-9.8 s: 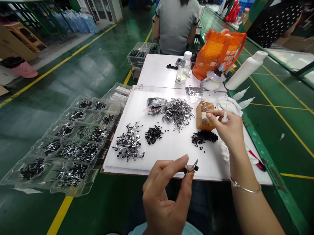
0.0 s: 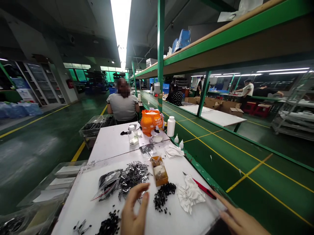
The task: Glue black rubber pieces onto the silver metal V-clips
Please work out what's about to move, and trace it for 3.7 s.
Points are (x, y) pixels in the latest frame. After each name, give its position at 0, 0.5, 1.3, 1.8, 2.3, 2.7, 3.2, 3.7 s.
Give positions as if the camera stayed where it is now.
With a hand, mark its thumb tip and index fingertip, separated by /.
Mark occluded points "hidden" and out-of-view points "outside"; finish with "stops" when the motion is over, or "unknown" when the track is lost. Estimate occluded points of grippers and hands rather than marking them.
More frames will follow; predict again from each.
small white glue bottle with long nozzle: hidden (202, 179) (208, 198) (209, 205) (210, 218) (215, 223) (214, 226) (221, 216)
crumpled white tissue: (190, 194) (189, 194) (192, 197) (191, 189) (195, 199) (196, 206) (194, 208) (189, 204)
left hand: (156, 187)/(156, 184) (188, 182)/(187, 184) (182, 174)/(185, 179) (190, 181)/(188, 178) (186, 178)/(187, 183) (191, 186)/(191, 189) (194, 190)/(193, 191) (185, 185)/(183, 182)
right hand: (217, 207)/(209, 192) (192, 178)/(196, 182) (199, 194)/(199, 195) (198, 196)/(196, 198) (200, 199)/(197, 208) (206, 200)/(203, 217) (202, 204)/(199, 219) (206, 208)/(204, 208)

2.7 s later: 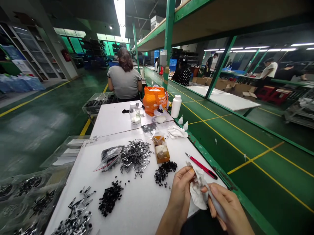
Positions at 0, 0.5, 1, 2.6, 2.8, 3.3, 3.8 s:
small white glue bottle with long nozzle: (216, 204) (215, 207) (225, 200) hidden hidden (206, 178) hidden
crumpled white tissue: (198, 187) (195, 188) (191, 184) hidden hidden (189, 182) (189, 183)
left hand: (196, 169)/(195, 171) (199, 174)/(197, 174) (189, 168)/(187, 164) (137, 184)/(143, 175) (135, 179)/(135, 175) (141, 180)/(139, 180) (128, 205)/(132, 204)
right hand: (211, 184)/(203, 196) (205, 187)/(199, 197) (209, 191)/(206, 189) unknown

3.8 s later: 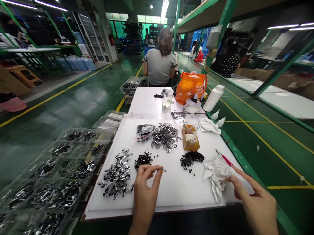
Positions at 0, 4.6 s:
silver metal V-clip: (162, 170) (185, 200)
left hand: (161, 169)/(163, 170) (186, 203)/(180, 186)

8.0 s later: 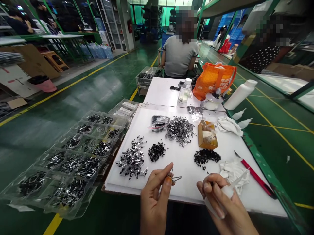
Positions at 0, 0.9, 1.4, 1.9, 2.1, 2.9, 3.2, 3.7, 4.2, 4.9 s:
small white glue bottle with long nozzle: (222, 195) (238, 205) (239, 205) (236, 206) (232, 205) (231, 205) (231, 203) (225, 193) (223, 140) (270, 211)
silver metal V-clip: (174, 178) (194, 184) (200, 187) (203, 189) (205, 191) (207, 193) (206, 192) (202, 186) (189, 188) (193, 188)
small black rubber piece: hidden (219, 193) (220, 192) (211, 196) (208, 194) (208, 194) (207, 193) (199, 186) hidden hidden
left hand: (174, 174)/(171, 164) (195, 185)/(193, 185) (197, 190)/(198, 189) (200, 192)/(203, 191) (201, 193)/(206, 191) (208, 196)/(209, 193) (209, 194)/(207, 191) (199, 186)/(199, 187) (188, 179)/(184, 182) (195, 182)/(189, 185)
right hand: (213, 183)/(206, 181) (217, 195)/(218, 191) (218, 195)/(221, 193) (209, 193)/(212, 199) (208, 189)/(209, 197) (206, 190)/(208, 195) (207, 192)/(208, 195) (208, 180)/(208, 174) (211, 133)/(214, 137) (262, 194)/(245, 196)

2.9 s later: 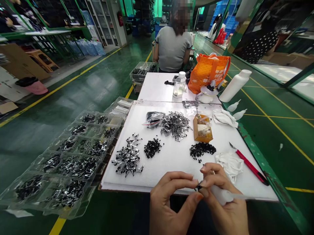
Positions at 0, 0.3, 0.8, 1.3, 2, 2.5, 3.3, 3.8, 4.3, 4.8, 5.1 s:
small white glue bottle with long nozzle: (222, 196) (222, 194) (217, 185) (217, 132) (256, 201) (231, 133) (214, 166) (229, 174) (218, 197) (220, 194) (219, 195)
silver metal V-clip: (198, 186) (198, 185) (194, 180) (180, 183) (184, 183) (177, 181) (179, 182) (181, 181) (178, 178) (186, 179) (190, 182)
small black rubber piece: (199, 187) (199, 186) (191, 180) hidden hidden hidden (172, 175) (173, 174) (173, 174) (179, 178) hidden
small black rubber piece: hidden hidden hidden hidden hidden hidden hidden hidden hidden (207, 181) (200, 185)
left hand: (199, 189)/(199, 186) (200, 187)/(198, 184) (191, 180)/(191, 181) (179, 174)/(176, 177) (186, 177)/(180, 180) (177, 173)/(172, 178) (173, 172)/(171, 177) (176, 174)/(173, 180) (179, 171)/(173, 160) (192, 179)/(182, 167) (190, 181)/(187, 177)
right hand: (198, 184)/(200, 188) (199, 185)/(200, 188) (200, 174)/(201, 167) (204, 126)/(208, 130) (249, 184)/(234, 187) (216, 125)/(216, 128) (203, 162)/(205, 167) (208, 163)/(208, 158) (213, 183)/(206, 184) (204, 185)/(204, 182) (198, 188)/(198, 189)

